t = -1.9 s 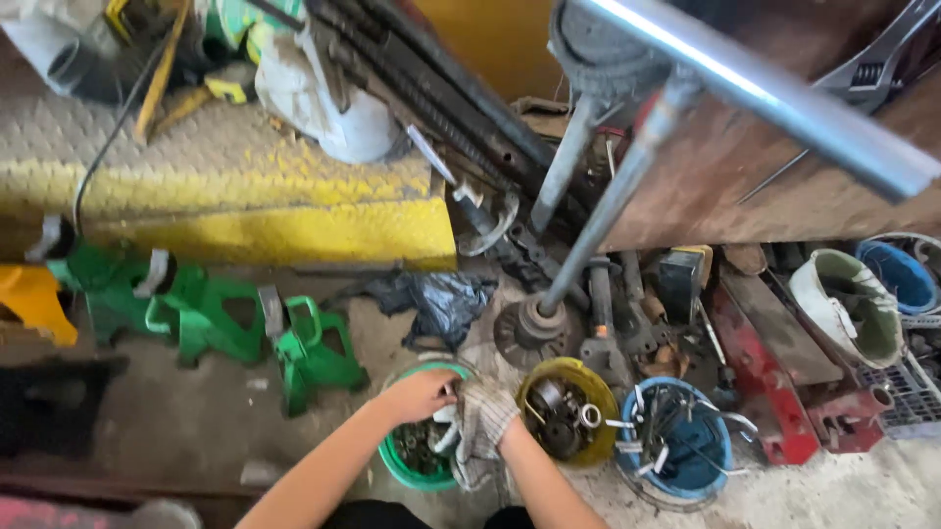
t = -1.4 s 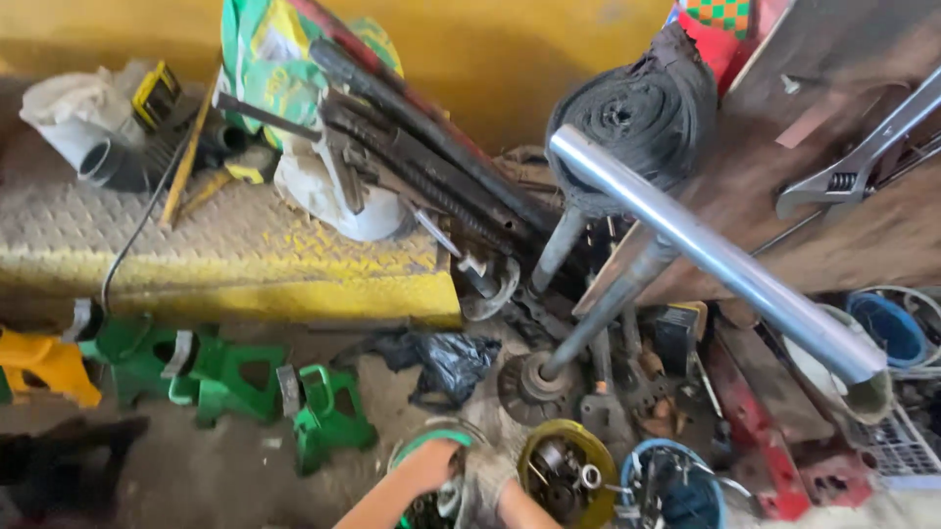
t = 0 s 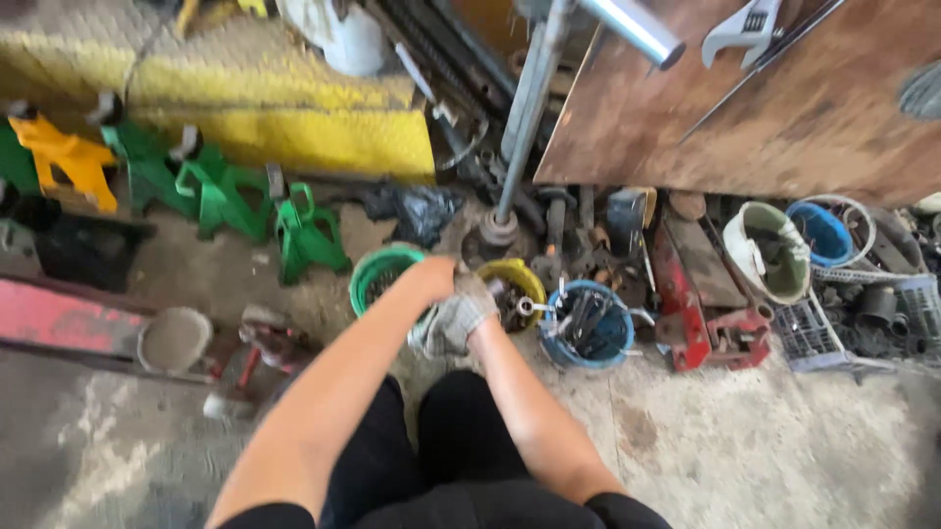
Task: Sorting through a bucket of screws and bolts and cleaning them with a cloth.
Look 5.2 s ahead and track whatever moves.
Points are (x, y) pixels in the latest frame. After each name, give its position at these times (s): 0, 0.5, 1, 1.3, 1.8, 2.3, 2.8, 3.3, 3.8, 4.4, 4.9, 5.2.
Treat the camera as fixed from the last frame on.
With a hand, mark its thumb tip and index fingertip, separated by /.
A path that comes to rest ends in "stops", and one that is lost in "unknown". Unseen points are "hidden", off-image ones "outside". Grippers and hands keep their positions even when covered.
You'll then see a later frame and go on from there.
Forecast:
white knit work-glove rag: (454, 319) (467, 306) (465, 296) (470, 289) (459, 295) (457, 289) (455, 290) (459, 306) (494, 318) (502, 314) stops
small dark metal nut: (446, 271) (447, 270) (449, 268) (447, 269) (441, 257) (448, 245) (443, 247) hidden hidden hidden hidden hidden
left hand: (448, 283)/(449, 274) (449, 271)/(453, 263) (456, 258)/(453, 262) (449, 269)/(454, 270) (445, 264)/(444, 256) (443, 259)/(457, 234) (447, 256)/(450, 247) (425, 279)/(423, 268) (431, 313)/(431, 306) (418, 309)/(422, 295) (418, 299)/(419, 294) (419, 301)/(420, 294)
right hand: (440, 294)/(441, 282) (448, 306)/(454, 282) (442, 287)/(453, 272) (448, 284)/(458, 273) (425, 295)/(435, 281) (425, 280)/(430, 276) (499, 288)/(493, 289) (463, 273)/(453, 277) (487, 280)/(479, 281) (504, 289)/(498, 285) stops

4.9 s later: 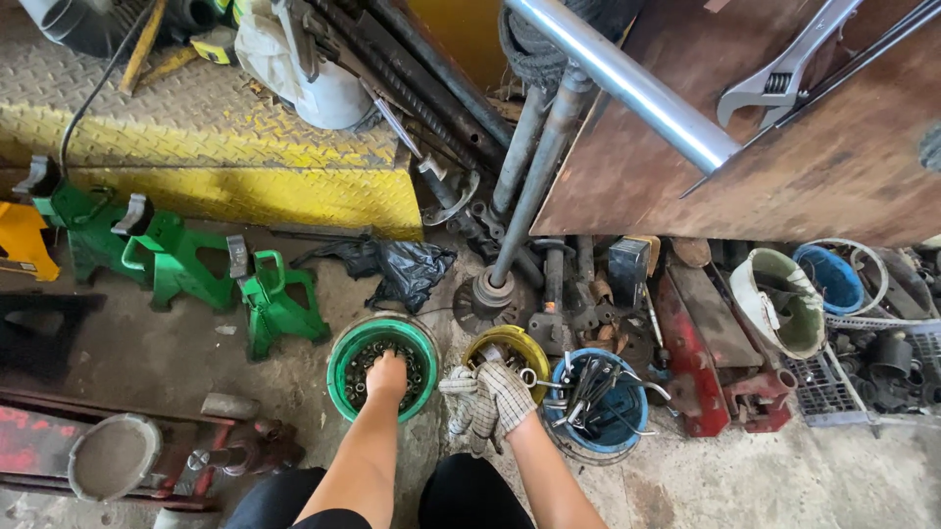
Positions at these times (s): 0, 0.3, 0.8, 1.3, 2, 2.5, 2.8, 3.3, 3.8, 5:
white knit work-glove rag: (487, 398) (487, 398) (479, 389) (424, 360) (424, 362) (430, 366) (430, 366) (421, 375) (422, 371) (425, 353)
left hand: (398, 369)/(398, 363) (399, 372)/(400, 363) (404, 356)/(400, 346) (402, 348)/(411, 311) (409, 346)/(419, 311) (415, 339)/(414, 306) (416, 340)/(423, 307) (410, 356)/(419, 322) (406, 337)/(408, 305) (412, 331)/(420, 299)
right hand: (487, 367)/(481, 362) (489, 367)/(483, 363) (476, 348)/(464, 353) (419, 313)/(407, 315) (493, 310)/(478, 307) (411, 308)/(397, 302) (408, 314)/(392, 306) (407, 332)/(393, 323) (401, 331)/(388, 318) (409, 309)/(397, 299)

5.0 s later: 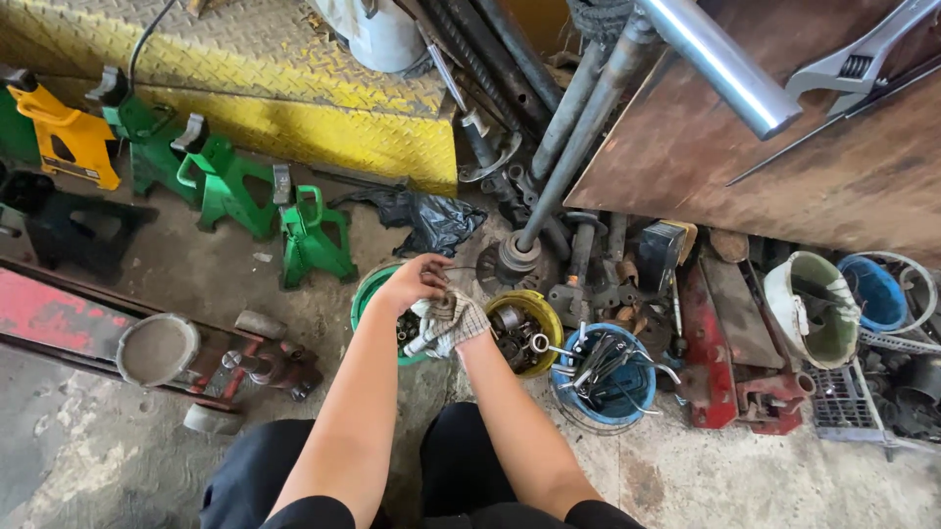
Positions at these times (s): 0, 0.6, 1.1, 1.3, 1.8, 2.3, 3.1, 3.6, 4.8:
white knit work-glove rag: (450, 322) (447, 321) (446, 324) (446, 320) (447, 334) (451, 335) (440, 341) (447, 338) (446, 321)
left hand: (441, 299)/(453, 268) (431, 294)/(448, 275) (436, 288)/(441, 259) (436, 291)/(450, 270) (436, 303)/(439, 271) (435, 303)/(449, 273) (394, 344)/(398, 332) (396, 328)/(391, 322) (440, 293)/(444, 266)
right hand: (440, 277)/(429, 265) (428, 271)/(418, 256) (432, 282)/(421, 272) (434, 280)/(421, 275) (434, 285)/(423, 288) (423, 303)/(416, 303) (419, 336)/(417, 332) (433, 319)/(427, 311) (485, 312)/(484, 302)

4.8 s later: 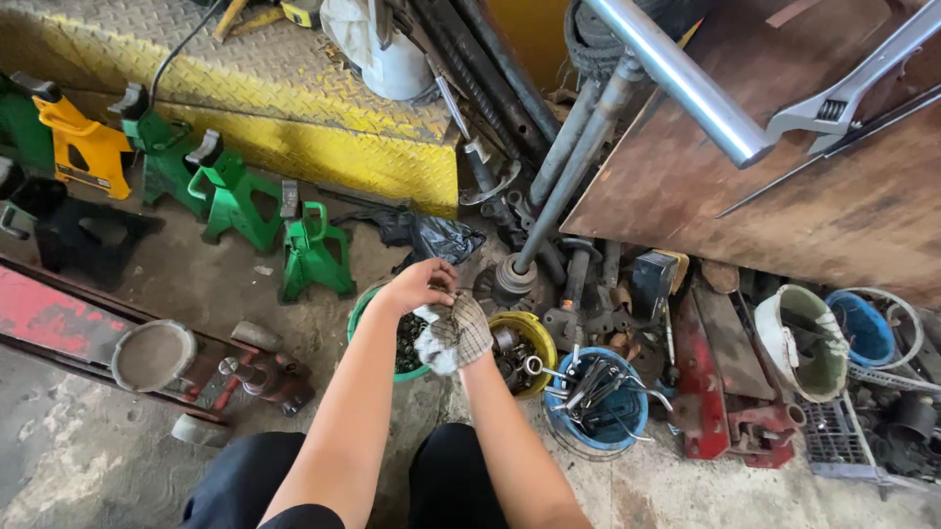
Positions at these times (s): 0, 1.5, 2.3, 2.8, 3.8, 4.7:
white knit work-glove rag: (454, 334) (452, 346) stops
small dark metal nut: (444, 287) (441, 296) (448, 295) (466, 305) (454, 300) (455, 301)
left hand: (450, 306)/(455, 280) (450, 316)/(458, 293) (456, 311)/(465, 282) (449, 329)/(478, 301) (455, 327)/(472, 298) (459, 329)/(474, 304)
right hand: (493, 326)/(492, 317) (428, 302)/(425, 287) (437, 314)/(436, 298) (451, 322)/(446, 299) (458, 303)/(451, 295) (453, 307)/(440, 296)

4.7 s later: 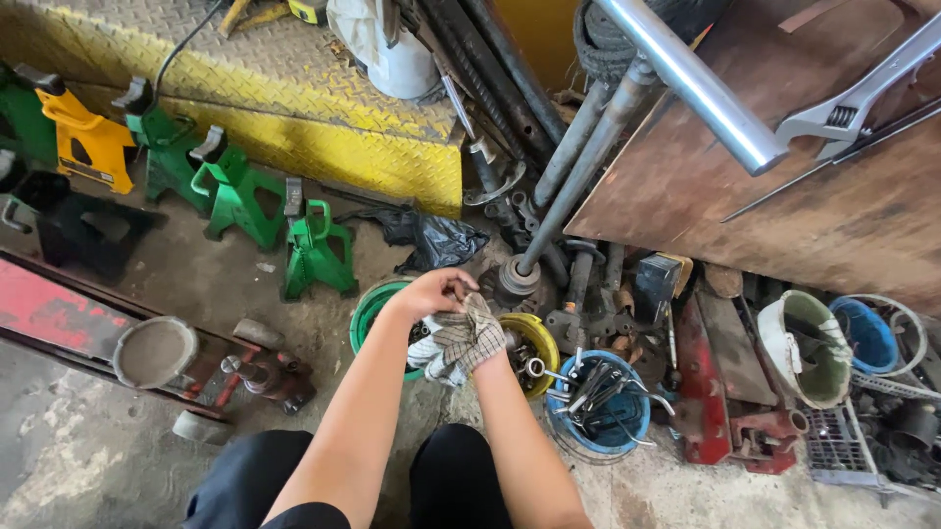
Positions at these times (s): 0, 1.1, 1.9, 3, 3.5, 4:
white knit work-glove rag: (460, 341) (466, 350) (465, 358) (474, 326) (440, 312) (447, 330)
small dark metal nut: (459, 291) (461, 305) (439, 304) hidden hidden hidden
left hand: (463, 319)/(478, 294) (461, 327)/(485, 298) (438, 313)/(442, 297) (402, 349)/(401, 344) (411, 346)/(412, 335) (419, 329)/(411, 322)
right hand: (457, 298)/(444, 287) (461, 305)/(452, 290) (465, 310)/(447, 316) (445, 318)/(444, 319) (420, 313)/(429, 302) (424, 327)/(426, 320)

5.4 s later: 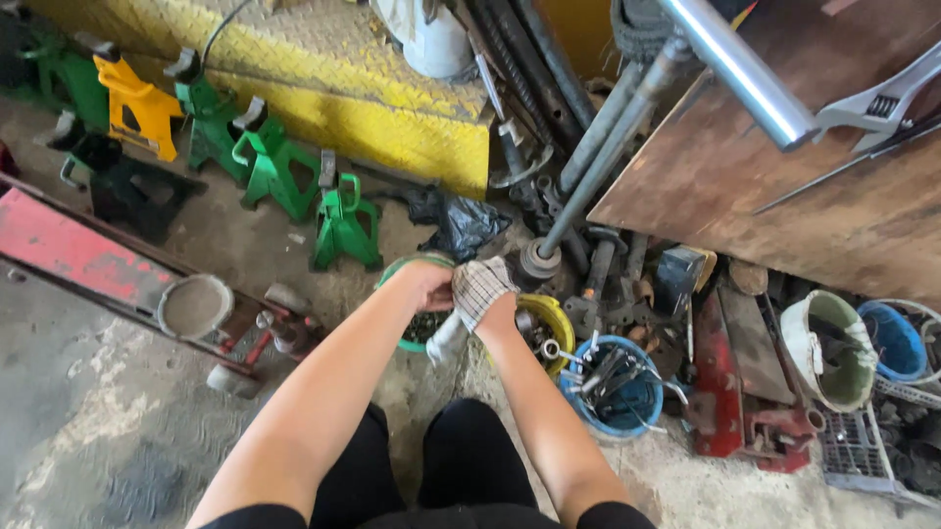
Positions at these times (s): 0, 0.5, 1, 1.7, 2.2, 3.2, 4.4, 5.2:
white knit work-glove rag: (475, 298) (483, 306) (474, 312) (488, 309) (486, 307) (498, 304) (498, 308) (493, 311)
small dark metal bolt: (448, 289) (460, 284) (462, 272) (483, 268) (482, 277) (489, 276) (500, 273) (494, 264)
left hand: (464, 277)/(463, 277) (466, 281)/(468, 281) (466, 273)/(467, 270) (482, 277)/(488, 266) (484, 272)/(483, 273) (495, 262)/(494, 261) (503, 273)/(500, 272) (497, 268)/(499, 264)
right hand: (462, 280)/(468, 282) (473, 284)/(470, 269) (493, 271)/(477, 270) (490, 285)/(489, 274) (487, 283)/(489, 272) (501, 279)/(507, 265) (513, 277)/(516, 265) (518, 280)/(512, 268)

